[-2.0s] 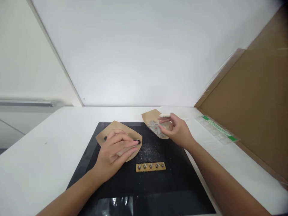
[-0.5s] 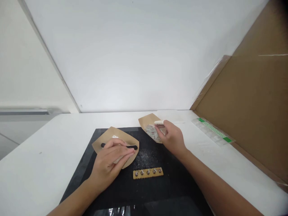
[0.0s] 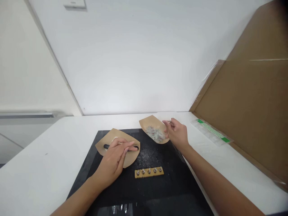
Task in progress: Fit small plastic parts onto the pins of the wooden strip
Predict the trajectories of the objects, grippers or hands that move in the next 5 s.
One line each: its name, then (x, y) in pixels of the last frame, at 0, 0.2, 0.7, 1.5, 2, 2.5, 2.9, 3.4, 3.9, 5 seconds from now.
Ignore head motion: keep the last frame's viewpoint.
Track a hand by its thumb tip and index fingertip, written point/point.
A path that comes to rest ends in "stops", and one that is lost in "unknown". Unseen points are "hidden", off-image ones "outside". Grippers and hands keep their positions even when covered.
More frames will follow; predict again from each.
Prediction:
pale gray nail buffer: hidden hidden hidden (120, 158) (123, 159) (123, 159) (121, 157) (119, 154) (117, 151) (117, 151)
left hand: (127, 150)/(137, 143) (128, 151)/(137, 142) (122, 150)/(130, 134) (125, 149)/(132, 134) (129, 153)/(136, 147) (129, 151)/(137, 149) (125, 150)/(135, 147) (118, 148)/(115, 129) (129, 156)/(131, 139) (138, 173)/(140, 175)
right hand: (164, 120)/(167, 127) (171, 118)/(167, 127) (167, 127)/(168, 128) (165, 130)/(168, 126) (196, 116)/(208, 111) (199, 127)/(207, 126) (198, 128)/(207, 128) (193, 127)/(200, 125) (191, 126)/(197, 124) (173, 123)/(175, 113)

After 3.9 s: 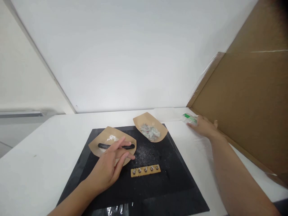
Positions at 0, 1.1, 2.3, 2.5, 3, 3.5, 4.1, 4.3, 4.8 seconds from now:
left hand: (124, 155)/(126, 138) (134, 173)/(136, 174) (141, 170)/(142, 171) (140, 169)/(142, 172) (140, 169)/(140, 174) (143, 173)/(148, 166) (145, 168)/(149, 168) (147, 166)/(148, 168) (149, 171)/(155, 166)
right hand: (188, 122)/(194, 120) (170, 119)/(173, 109) (170, 118)/(175, 113) (169, 118)/(175, 113) (168, 118)/(175, 113) (169, 119)/(175, 114) (169, 119)/(175, 115) (168, 119)/(174, 114) (169, 119)/(174, 112)

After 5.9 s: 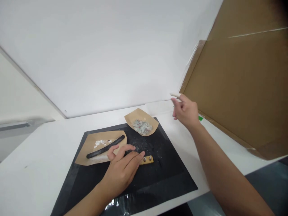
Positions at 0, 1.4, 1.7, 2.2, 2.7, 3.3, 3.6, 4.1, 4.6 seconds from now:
clear sheet of white adhesive tabs: hidden hidden outside outside outside outside (179, 180) (182, 136) (182, 136)
small white adhesive tab: hidden hidden hidden outside outside outside (133, 190) (125, 145) (127, 150)
left hand: (139, 158)/(146, 154) outside outside outside outside outside (132, 199)/(133, 195) (122, 147)/(125, 146) (123, 153)/(128, 149)
right hand: (172, 98)/(172, 99) outside outside outside outside outside (201, 179)/(198, 180) (181, 150)/(186, 145) (126, 154)/(129, 142)

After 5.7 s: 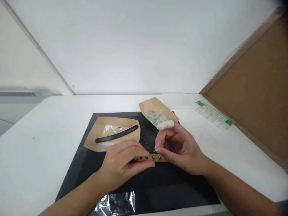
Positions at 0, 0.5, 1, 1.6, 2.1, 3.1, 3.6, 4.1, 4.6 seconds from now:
small white adhesive tab: (155, 151) (152, 149) (152, 150) (148, 155) (147, 155) hidden hidden hidden hidden
left hand: (153, 165)/(149, 155) (149, 162)/(150, 153) (147, 158)/(146, 154) (146, 156)/(148, 150) (145, 156)/(148, 148) (145, 157)/(146, 147) (145, 156)/(147, 148) (145, 156)/(147, 150) (147, 156)/(148, 159)
right hand: (156, 150)/(159, 133) (155, 150)/(156, 144) (155, 150)/(156, 147) (151, 157)/(152, 152) (151, 157)/(150, 153) (151, 158)/(153, 153) (150, 157)/(153, 154) (151, 158)/(152, 156) (153, 154)/(157, 143)

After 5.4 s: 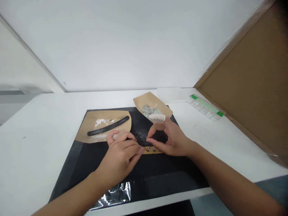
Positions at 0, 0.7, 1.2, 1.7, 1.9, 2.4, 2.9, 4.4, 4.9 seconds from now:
small metal nail-tip stand: (143, 149) (143, 149) (143, 149) (147, 146) (147, 146) (148, 149) (148, 148) (147, 148) (149, 151)
left hand: (142, 148)/(142, 155) (141, 148)/(146, 145) (141, 148)/(144, 150) (141, 146)/(143, 147) (142, 148)/(143, 149) (145, 153)/(146, 148) (141, 147)/(146, 148) (140, 149)/(145, 147) (141, 152)/(148, 153)
right hand: (148, 140)/(154, 135) (159, 121)/(152, 117) (152, 133)/(146, 120) (147, 153)/(148, 150) (146, 151)/(148, 152) (148, 149)/(153, 152) (148, 146)/(152, 151) (149, 152)/(156, 158) (147, 155)/(158, 159)

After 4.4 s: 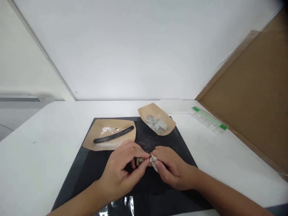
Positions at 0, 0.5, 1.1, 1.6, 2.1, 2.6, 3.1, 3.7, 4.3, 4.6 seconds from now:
small metal nail-tip stand: (151, 160) (153, 163) (152, 167) (152, 163) (151, 164) (150, 165) stops
left hand: (145, 160)/(150, 158) (146, 163)/(153, 164) (146, 168)/(150, 168) (146, 165)/(151, 166) (145, 165)/(150, 167) stops
right hand: (153, 163)/(160, 170) (152, 166)/(163, 171) (157, 169)/(158, 175) (153, 163)/(160, 169) (152, 165)/(160, 172) (149, 171)/(159, 174) (148, 171)/(160, 174) (147, 169)/(159, 176) (150, 167)/(160, 177) (147, 169)/(160, 177)

